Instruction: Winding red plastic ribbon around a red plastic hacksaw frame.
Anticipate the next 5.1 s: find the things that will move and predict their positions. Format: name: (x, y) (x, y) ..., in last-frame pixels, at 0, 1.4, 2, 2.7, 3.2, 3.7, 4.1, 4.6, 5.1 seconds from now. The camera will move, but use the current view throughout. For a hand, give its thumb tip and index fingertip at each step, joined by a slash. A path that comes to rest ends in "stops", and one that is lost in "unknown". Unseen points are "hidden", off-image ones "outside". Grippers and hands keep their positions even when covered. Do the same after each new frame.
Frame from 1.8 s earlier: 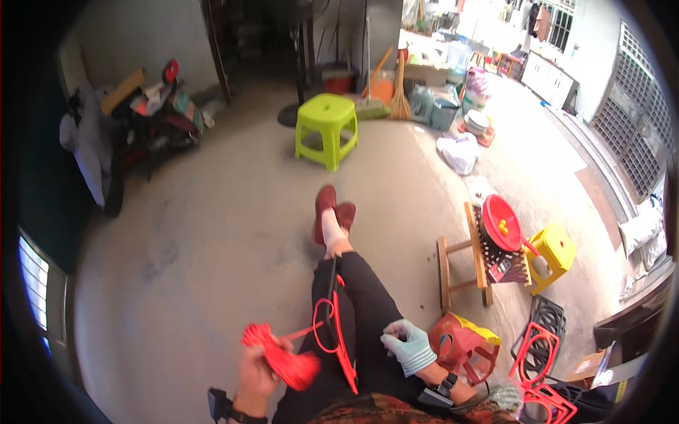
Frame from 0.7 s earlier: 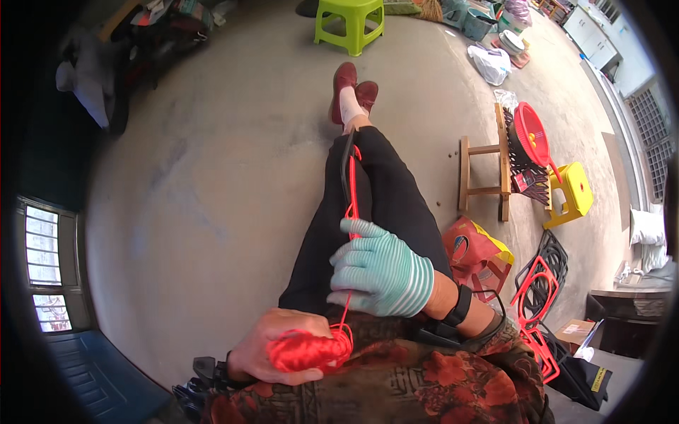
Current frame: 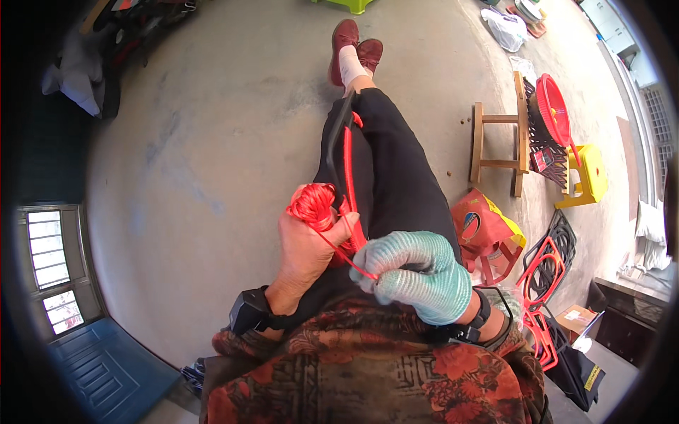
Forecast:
bundle of red plastic ribbon: (316, 208) (476, 176) (360, 221) (426, 258) (419, 165) (290, 164) (141, 253) (325, 203) (309, 189)
left hand: (354, 216)/(332, 200) (327, 238)/(344, 237) (293, 215)/(305, 213) (283, 260)/(272, 273) (326, 195)/(333, 167) (255, 169)/(270, 149) (110, 242)/(126, 215) (357, 214)/(342, 206) (309, 191)/(304, 172)
right hand: (375, 282)/(366, 273) (532, 148)/(494, 132) (341, 229)/(352, 198) (433, 264)/(429, 242) (426, 184)/(429, 152) (369, 183)/(399, 116) (332, 297)/(332, 277) (408, 329)/(402, 319) (364, 176)/(373, 154)

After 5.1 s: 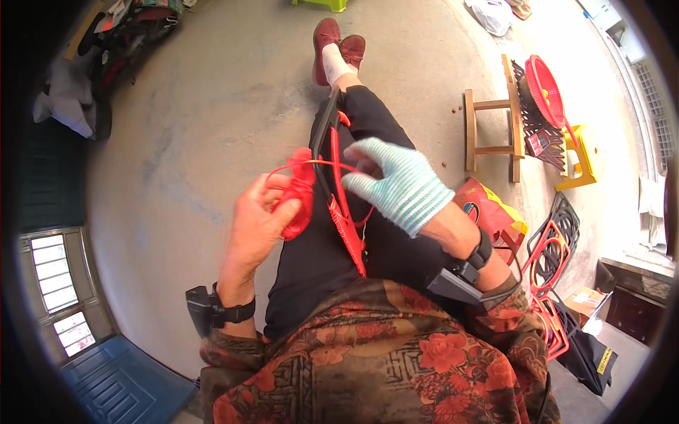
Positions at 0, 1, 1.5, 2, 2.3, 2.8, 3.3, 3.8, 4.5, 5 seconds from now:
bundle of red plastic ribbon: (298, 195) (493, 222) (368, 203) (426, 193) (344, 171) (224, 199) (285, 214) (299, 199) (393, 162) (477, 304)
left hand: (297, 198)/(292, 179) (286, 227)/(348, 243) (262, 272)/(283, 265) (250, 265)/(278, 234) (329, 200)/(327, 167) (169, 189)/(201, 160) (305, 222)/(296, 209) (289, 200)/(286, 180) (304, 185)/(306, 173) (282, 189)/(339, 207)
right hand: (351, 178)/(359, 155) (554, 193)/(512, 183) (355, 209)/(350, 193) (424, 203)/(405, 162) (362, 187)/(355, 142) (348, 198)/(375, 102) (383, 335)/(377, 320) (402, 156)/(387, 124) (432, 127)/(404, 125) (489, 310)/(453, 262)

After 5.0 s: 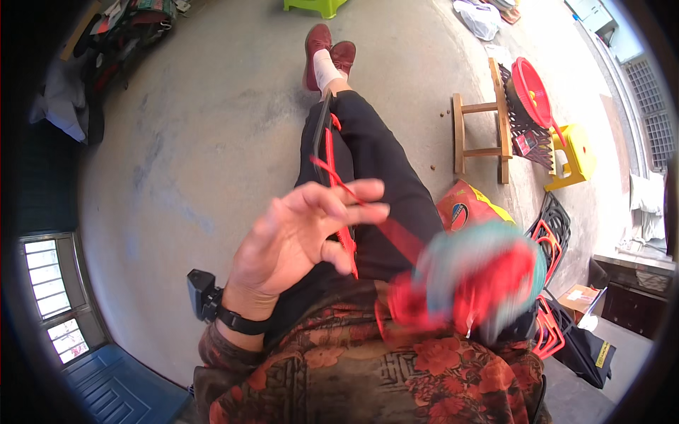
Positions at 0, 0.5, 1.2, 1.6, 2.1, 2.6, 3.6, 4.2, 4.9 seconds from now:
bundle of red plastic ribbon: (467, 291) (345, 213) (393, 164) (363, 152) (311, 172) (328, 182) (183, 222) (293, 233) (284, 204)
left hand: (273, 184)/(327, 203) (259, 258)/(275, 268) (276, 184)/(291, 152) (311, 192)/(305, 153) (283, 178)/(294, 164) (278, 180)/(293, 166) (133, 211)/(160, 181) (288, 231)/(284, 201) (272, 196)/(265, 167)
right hand: (479, 297)/(440, 252) (322, 223)/(340, 205) (388, 174)/(387, 141) (359, 169)/(367, 138) (342, 195)/(333, 133) (298, 44)/(313, 28) (351, 224)/(355, 125) (375, 279)/(360, 279) (359, 128)/(359, 99)

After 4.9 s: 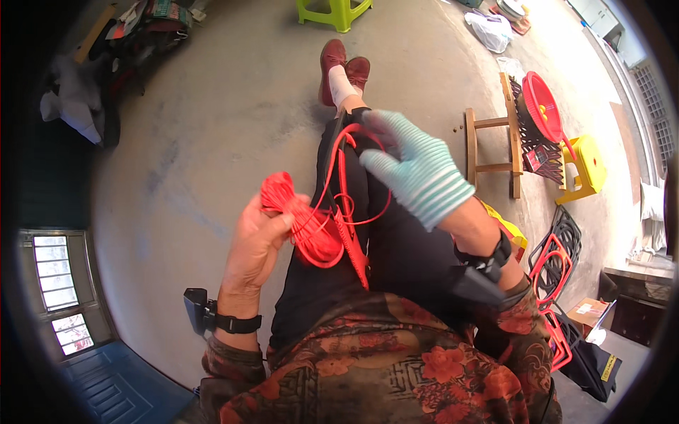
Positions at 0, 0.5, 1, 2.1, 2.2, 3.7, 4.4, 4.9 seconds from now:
bundle of red plastic ribbon: (302, 220) (266, 183) (327, 235) (520, 209) (536, 251) (344, 185) (117, 278) (317, 219)
left hand: (291, 213)/(285, 185) (265, 176)/(252, 155) (325, 221)/(331, 205) (336, 287)/(350, 297) (329, 279)/(356, 294) (331, 209)/(334, 185) (72, 240)/(99, 254) (348, 233)/(335, 219)
right hand: (375, 151)/(375, 122) (343, 204)/(339, 192) (357, 165)/(353, 144) (505, 201)/(491, 159) (552, 250)/(531, 219) (364, 201)/(357, 165) (333, 257)/(326, 232) (400, 330)/(391, 322)

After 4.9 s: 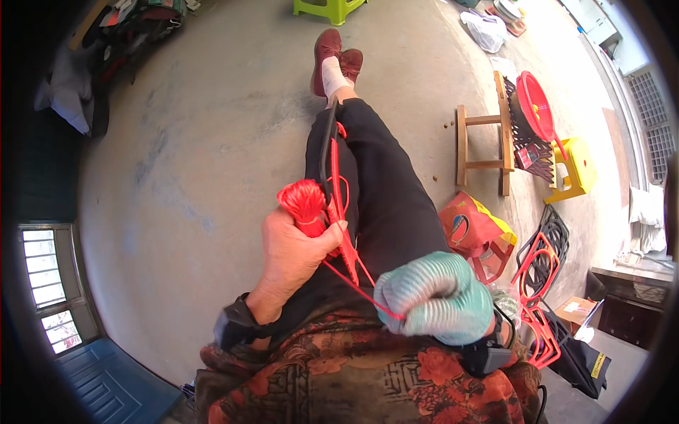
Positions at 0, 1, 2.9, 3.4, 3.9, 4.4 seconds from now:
bundle of red plastic ribbon: (306, 208) (428, 174) (422, 184) (310, 183) (153, 259) (301, 214)
left hand: (338, 222)/(324, 208) (293, 212)/(311, 207) (269, 206)/(289, 182) (280, 181)/(287, 165) (110, 238)/(143, 180) (332, 217)/(316, 201)
right hand: (399, 322)/(389, 314) (484, 137)/(439, 138) (419, 183)/(426, 162) (340, 203)/(340, 137) (344, 290)/(340, 271) (393, 293)/(382, 292)

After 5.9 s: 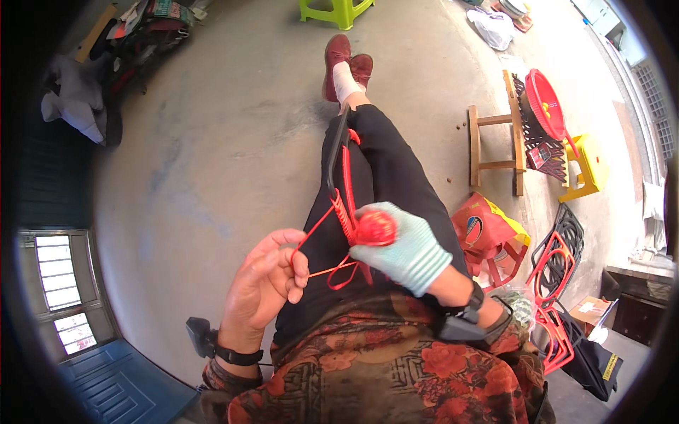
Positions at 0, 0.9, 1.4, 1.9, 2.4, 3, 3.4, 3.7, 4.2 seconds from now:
bundle of red plastic ribbon: (373, 228) (347, 256) (418, 242) (458, 177) (310, 194) (181, 256) (321, 217) (273, 192) (350, 195)
left hand: (267, 245)/(297, 236) (309, 221)/(311, 209) (303, 238)/(308, 237) (279, 221)/(295, 188) (301, 202)/(301, 181) (160, 235)/(171, 214) (346, 224)/(329, 210) (281, 199)/(267, 175) (337, 214)/(335, 190)
right hand: (357, 242)/(365, 212) (342, 267)/(353, 236) (409, 237)/(402, 218) (469, 168)/(460, 151) (356, 198)/(358, 157) (386, 321)/(376, 312) (427, 366)/(412, 358) (426, 159)/(423, 141) (348, 207)/(349, 177)

